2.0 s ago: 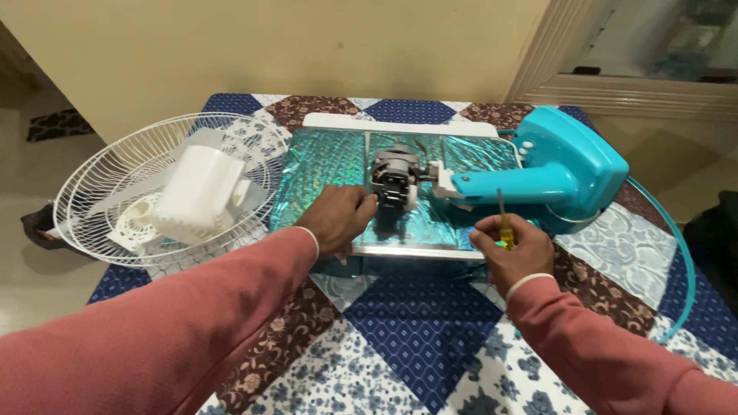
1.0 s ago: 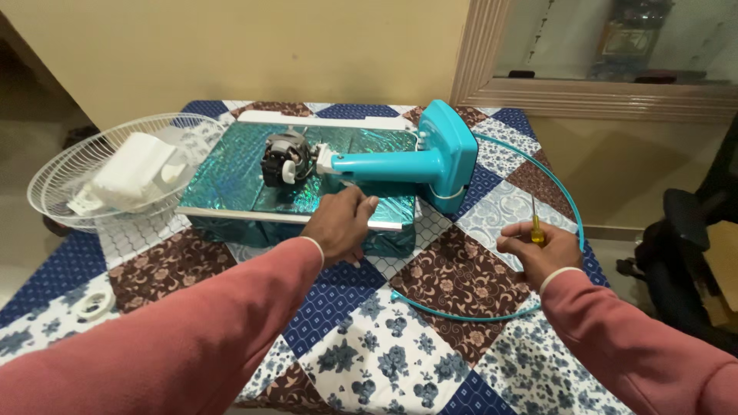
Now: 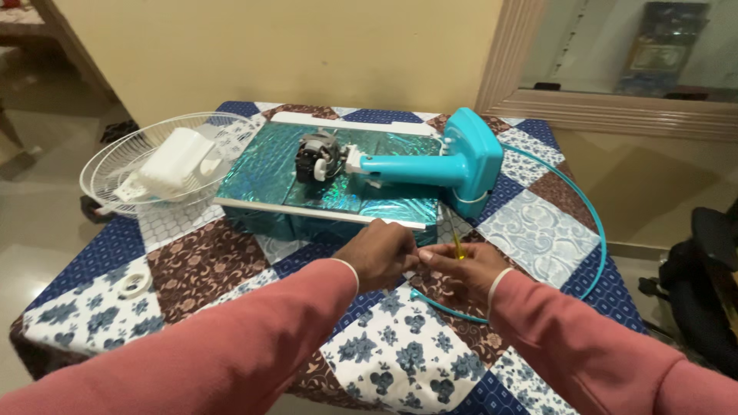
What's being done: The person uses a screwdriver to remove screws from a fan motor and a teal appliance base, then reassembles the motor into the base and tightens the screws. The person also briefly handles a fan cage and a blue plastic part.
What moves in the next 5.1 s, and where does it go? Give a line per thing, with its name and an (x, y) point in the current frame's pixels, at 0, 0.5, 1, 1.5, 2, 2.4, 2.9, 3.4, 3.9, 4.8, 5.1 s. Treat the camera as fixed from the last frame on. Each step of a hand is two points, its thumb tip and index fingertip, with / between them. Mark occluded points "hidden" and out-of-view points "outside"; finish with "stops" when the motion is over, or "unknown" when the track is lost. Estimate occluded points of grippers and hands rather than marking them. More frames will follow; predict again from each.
yellow-handled screwdriver: (459, 248) (425, 218) (383, 211) (297, 223) (250, 219) (243, 190) (194, 180) (190, 173) (229, 170) (251, 132) (248, 145)
white wire fan cage with plastic parts: (171, 161) (171, 161) (171, 161) (171, 161) (171, 161) (171, 161) (171, 161) (171, 161) (173, 162) (189, 131) (185, 145)
left hand: (418, 260)/(411, 267) (377, 238)/(374, 237) (343, 230)/(334, 231) (225, 243)/(231, 240) (171, 236)/(187, 234) (165, 215)/(179, 206) (89, 196)/(98, 197) (100, 189)/(109, 189) (108, 186)/(116, 190) (124, 170)/(134, 170) (120, 182)/(133, 185)
right hand: (427, 258)/(424, 257) (389, 236)/(386, 232) (352, 226)/(350, 226) (265, 238)/(268, 235) (216, 236)/(224, 233) (212, 207)/(220, 204) (165, 194)/(173, 195) (171, 185)/(178, 188) (210, 180)/(219, 183) (230, 140)/(239, 138) (231, 156)/(236, 157)

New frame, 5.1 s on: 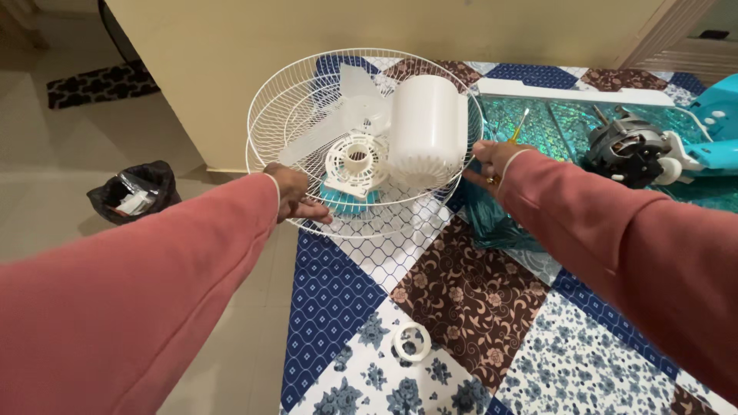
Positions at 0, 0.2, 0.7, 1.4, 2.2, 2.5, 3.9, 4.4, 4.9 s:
yellow-handled screwdriver: (515, 135) (514, 147) (509, 171) (477, 228) (459, 269) (521, 222) (546, 104) (527, 80) (529, 87)
white wire fan cage with plastic parts: (364, 127) (364, 139) (355, 151) (365, 125) (383, 127) (388, 135) (415, 70) (414, 76) (413, 82)
blue plastic disc with white cap: (349, 199) (349, 199) (349, 199) (349, 199) (349, 199) (349, 199) (349, 199) (348, 176) (351, 173)
left hand: (301, 185)/(301, 186) (301, 198)/(300, 198) (298, 202)/(306, 203) (300, 200)/(295, 203) (304, 207)/(307, 211) (319, 212)/(330, 214) (310, 136)/(308, 139) (332, 175)/(323, 176) (330, 178)/(323, 178)
right hand: (479, 148)/(478, 148) (475, 160)/(474, 155) (470, 180)/(470, 183) (448, 250)/(449, 244) (440, 286)/(440, 279) (509, 176)/(490, 186) (572, 100)/(547, 112) (587, 174)/(572, 185) (593, 174)/(578, 185)

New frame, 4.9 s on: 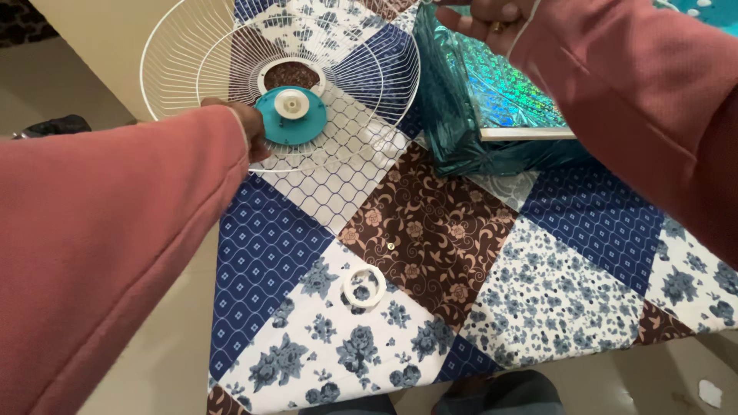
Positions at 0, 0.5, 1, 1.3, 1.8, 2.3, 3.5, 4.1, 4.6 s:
yellow-handled screwdriver: outside (500, 3) (474, 40) (460, 81) hidden hidden (476, 211) (467, 252) (420, 283)
white wire fan cage with plastic parts: outside (358, 1) (342, 3) (332, 22) (329, 50) (335, 53) (311, 97) stops
blue plastic disc with white cap: (289, 115) (291, 126) (261, 139) (224, 171) (176, 216) (160, 193) (372, 281) (343, 287) (329, 265)
white plastic ring nut: (364, 286) (364, 286) (364, 286) (364, 286) (364, 286) (364, 286) (364, 286) (364, 286) (396, 293)
left hand: (269, 125)/(261, 126) (258, 120)/(233, 116) (222, 140)/(211, 150) (189, 168)/(188, 182) (128, 209)/(125, 224) (114, 183)/(117, 198) (310, 241)/(286, 244) (294, 262)/(280, 271) (287, 258)/(268, 260)
right hand: (569, 98)/(553, 114) (559, 84)/(544, 100) (465, 9)/(443, 33) (437, 53)/(423, 73) (426, 90)/(418, 101) (418, 98)/(411, 99) (437, 251)/(414, 231) (436, 292)/(426, 271) (408, 306)/(406, 283)

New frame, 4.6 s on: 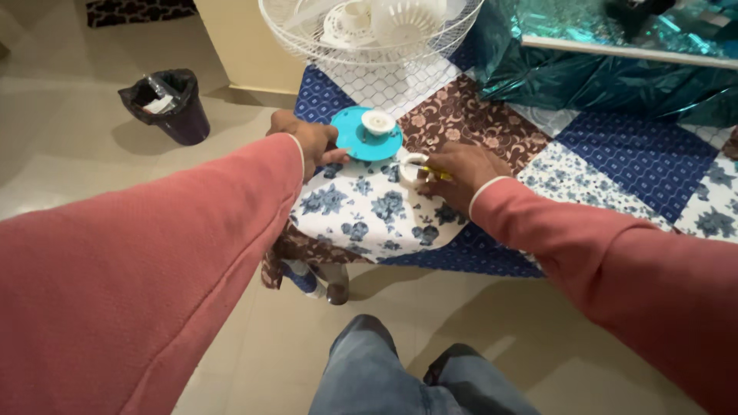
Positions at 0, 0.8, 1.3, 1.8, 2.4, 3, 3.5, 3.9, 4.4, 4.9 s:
yellow-handled screwdriver: (436, 173) (387, 130) (447, 135) (431, 135) (457, 122) (600, 98) outside outside outside outside
blue plastic disc with white cap: (366, 134) (374, 141) (376, 139) (378, 143) (384, 151) (384, 151) hidden hidden hidden hidden
white plastic ring nut: (414, 169) (358, 137) (364, 144) (364, 144) (364, 144) (364, 144) hidden hidden hidden hidden
left hand: (334, 135)/(320, 138) (347, 136)/(349, 143) (349, 136)/(339, 139) (361, 143)/(349, 147) (343, 134)/(339, 138) (458, 61)/(457, 66) (637, 57)/(634, 54) outside/(737, 76) (729, 34)/(706, 35) (663, 70)/outside
right hand: (423, 190)/(424, 173) (390, 138)/(377, 126) (438, 150)/(437, 129) (421, 152)/(419, 143) (446, 137)/(447, 129) (567, 113)/(571, 109) outside outside outside outside

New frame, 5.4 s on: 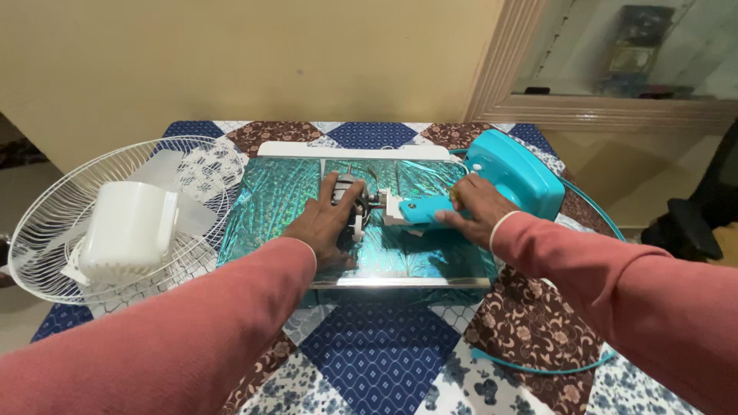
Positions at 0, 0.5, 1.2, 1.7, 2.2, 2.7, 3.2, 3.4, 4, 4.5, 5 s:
yellow-handled screwdriver: (454, 201) (457, 183) (460, 160) (461, 144) (432, 135) (442, 144) (453, 154) (443, 170) (429, 177) (448, 186) hidden
teal fan base and stand: (494, 190) (496, 196) (520, 220) (504, 204) (490, 170) (500, 191) (520, 208) (519, 207) (512, 197) (521, 202) (509, 197)
metal fan motor: (348, 202) (361, 221) (369, 193) (364, 186) (348, 182) (349, 192) (354, 198) (355, 198) (355, 199) (356, 200) (361, 202)
left hand: (348, 268)/(362, 180) (359, 268)/(375, 192) (384, 163)/(364, 183) (369, 139)/(363, 199) (365, 157)/(364, 185) (381, 204)/(368, 212) (376, 220)/(357, 215) (375, 220)/(357, 216) (377, 223)/(365, 220) (377, 222)/(365, 218) (371, 233)/(358, 202)
right hand: (438, 216)/(458, 205) (450, 246)/(457, 204) (485, 216)/(471, 180) (469, 193)/(469, 162) (432, 185)/(436, 145) (446, 208)/(440, 172) (429, 180)/(460, 180) (409, 183)/(444, 191) (414, 187)/(437, 195) (421, 197)/(438, 196) (479, 172)/(492, 203)

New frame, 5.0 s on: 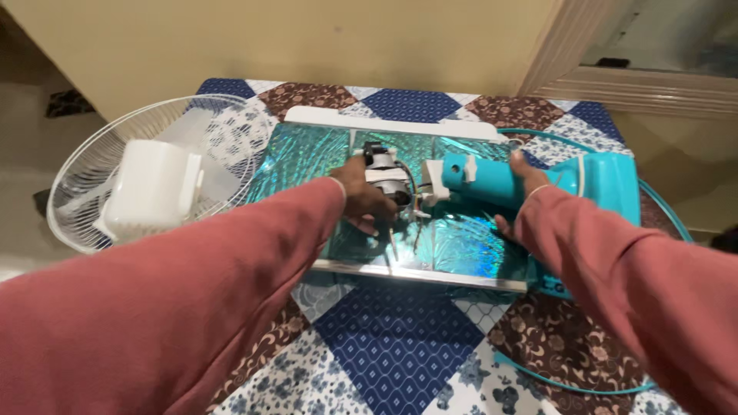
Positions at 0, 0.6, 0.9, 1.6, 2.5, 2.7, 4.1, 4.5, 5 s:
teal fan base and stand: (559, 190) (562, 168) (562, 200) (566, 211) (559, 210) stops
metal fan motor: (386, 180) (387, 183) (390, 188) (387, 188) (396, 193) stops
left hand: (392, 217)/(382, 180) (396, 218)/(382, 185) (395, 227)/(383, 188) (391, 228)/(351, 170) (417, 222)/(420, 153) (413, 225)/(420, 169) (411, 225)/(414, 182) (411, 227)/(417, 186) (410, 232)/(416, 174)
right hand: (528, 157)/(538, 195) (523, 144)/(515, 198) (514, 172)/(540, 208) (537, 172)/(546, 194) (505, 184)/(503, 176) (512, 191)/(512, 182) (502, 185)/(502, 176) stops

